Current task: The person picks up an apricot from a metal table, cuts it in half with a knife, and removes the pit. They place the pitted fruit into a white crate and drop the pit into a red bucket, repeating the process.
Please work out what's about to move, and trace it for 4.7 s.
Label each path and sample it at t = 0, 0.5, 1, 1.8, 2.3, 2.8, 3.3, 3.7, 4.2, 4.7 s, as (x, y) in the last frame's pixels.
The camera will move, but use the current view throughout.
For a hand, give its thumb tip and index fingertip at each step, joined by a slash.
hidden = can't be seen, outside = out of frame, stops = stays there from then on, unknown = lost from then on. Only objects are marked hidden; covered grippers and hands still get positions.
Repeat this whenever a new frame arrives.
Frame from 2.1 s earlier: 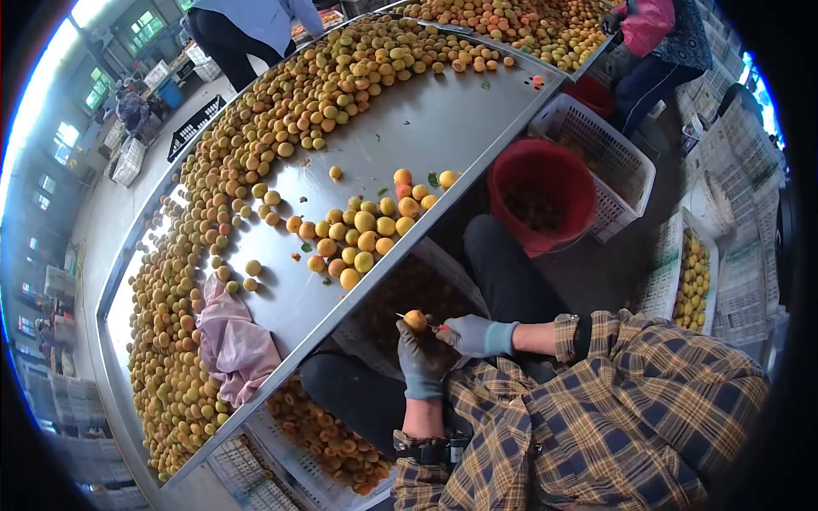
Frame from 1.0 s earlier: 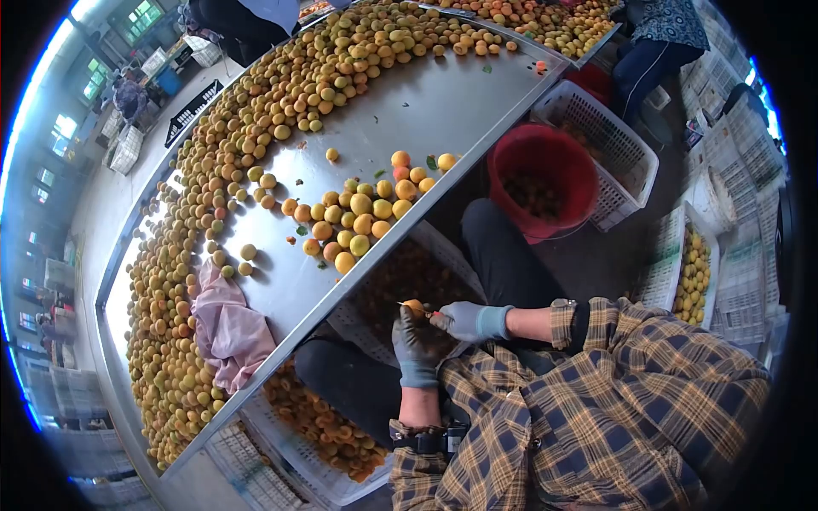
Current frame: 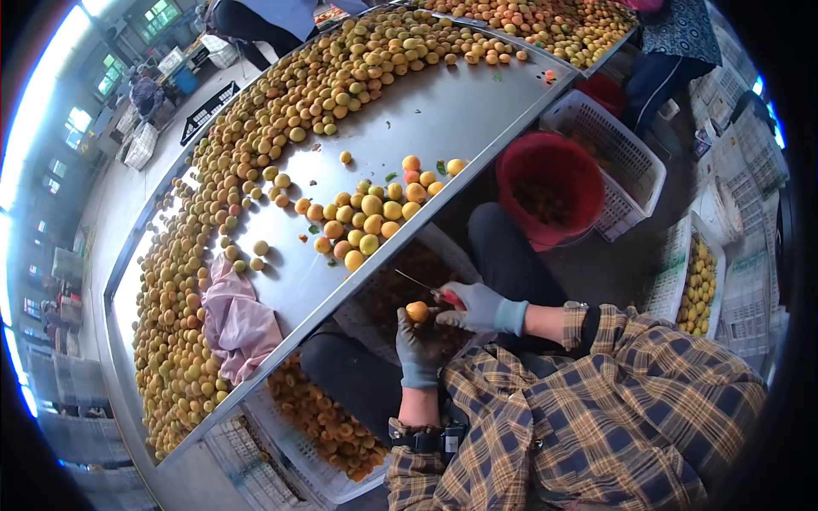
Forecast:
red-handled knife: (435, 293) (440, 281) (411, 261) (448, 239) (432, 257) (440, 262) (427, 306) (436, 307) (426, 293) (435, 314)
orange apricot: (417, 312) (437, 313) (422, 315) (438, 318) (433, 315) (421, 309) hidden hidden hidden hidden
orange apricot: (334, 229) (334, 229) (334, 229) (334, 229) (334, 229) (334, 229) (334, 229) (332, 229) (373, 288) (396, 307)
left hand: (396, 312)/(424, 304) (418, 310)/(444, 305) (405, 316)/(419, 303) (424, 314)/(439, 306) (438, 315)/(439, 310) (408, 307)/(423, 291) (293, 375)/(278, 366) (339, 229)/(325, 224) (370, 297)/(363, 275) (392, 314)/(390, 296)
right hand: (437, 319)/(441, 298) (434, 303)/(434, 292) (401, 284)/(389, 282) (428, 248)/(429, 264) (413, 270)/(413, 277) (428, 278)/(428, 286) (433, 320)/(434, 315) (434, 319)/(439, 311) (435, 304)/(432, 309) (442, 325)/(448, 329)

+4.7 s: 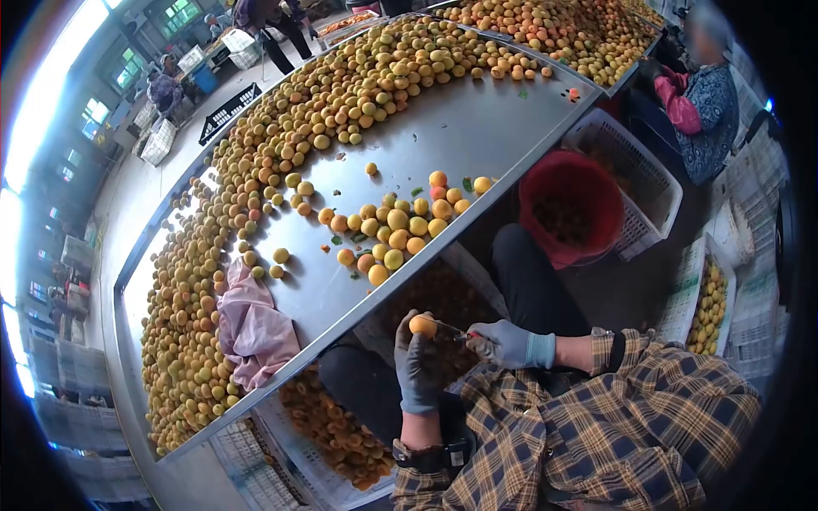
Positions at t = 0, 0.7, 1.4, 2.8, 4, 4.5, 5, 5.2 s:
red-handled knife: (460, 333) (442, 320) (443, 323) (454, 340) (446, 330) (451, 336) (454, 337) (447, 326)
orange apricot: (422, 326) (437, 326) (441, 335) (424, 331) (436, 327) (426, 327) (431, 325) (440, 322)
left hand: (418, 333)/(416, 313) (419, 325)/(440, 317) (427, 334)/(445, 330) (401, 334)/(427, 318) (419, 328)/(442, 316) (411, 330)/(435, 320) (418, 326)/(438, 321) (423, 322)/(447, 317)
right hand: (468, 346)/(472, 349) (453, 336)/(456, 335) (447, 336)/(443, 341) (457, 350)/(465, 351) (451, 343)/(456, 344) (453, 345)/(462, 345) (454, 345)/(462, 347) (452, 336)/(459, 338)

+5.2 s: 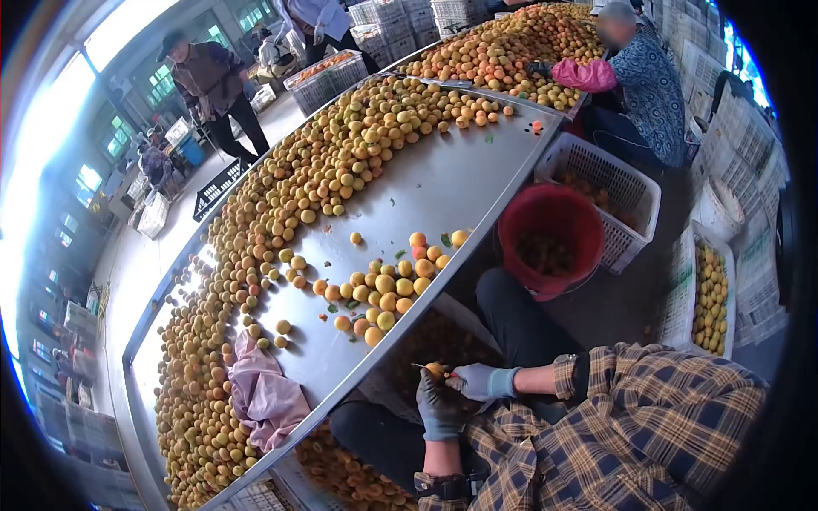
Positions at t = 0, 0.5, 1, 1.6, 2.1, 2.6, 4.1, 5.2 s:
red-handled knife: (442, 373) (444, 381) (451, 375) (436, 353) (389, 369) (434, 335) (462, 293) (438, 358)
orange apricot: (433, 370) (423, 375) (437, 371) (446, 368) (450, 374) (454, 380) (452, 370) hidden
left hand: (418, 372)/(439, 365) (410, 378)/(431, 372) (422, 371)/(441, 368) (437, 376)/(459, 363) (422, 379)/(435, 363) (434, 378)/(453, 368) (436, 367)/(452, 359) (432, 375)/(430, 363)
right hand: (447, 381)/(456, 382) (445, 388)/(455, 386) (446, 379)/(455, 394) (447, 382)/(441, 359) (404, 377)/(392, 369) (424, 353)/(423, 358) (446, 306)/(449, 320) (445, 373)/(450, 360)

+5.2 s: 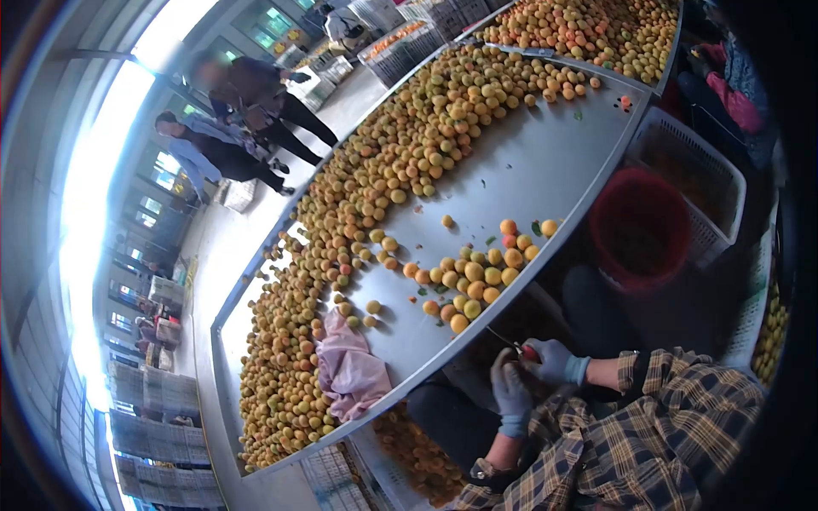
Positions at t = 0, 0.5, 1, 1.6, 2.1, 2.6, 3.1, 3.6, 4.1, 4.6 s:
red-handled knife: (516, 347) (513, 368) (532, 330) (530, 337) (509, 352) (529, 344) (516, 343) (504, 357) (518, 347) (510, 353)
yellow-orange apricot: (514, 258) (514, 258) (513, 257) (477, 325) (494, 371) (493, 367) (496, 362) (501, 365) (498, 364) (504, 365)
left hand: (509, 364)/(508, 352) (411, 372)/(409, 365) (521, 259)/(504, 250) (472, 324)/(470, 309) (487, 374)/(495, 359) (479, 373)/(493, 364) (486, 370)/(489, 354) (500, 370)/(500, 356) (488, 370)/(495, 354) (497, 370)/(501, 352)
right hand: (521, 363)/(527, 350) (521, 378)/(521, 371) (532, 338)/(528, 341) (532, 345)/(526, 352) (510, 376)/(515, 357) (528, 354)/(524, 347) (510, 368)/(506, 349) (508, 372)/(505, 355) (522, 358)/(523, 370) (517, 360)/(518, 374)

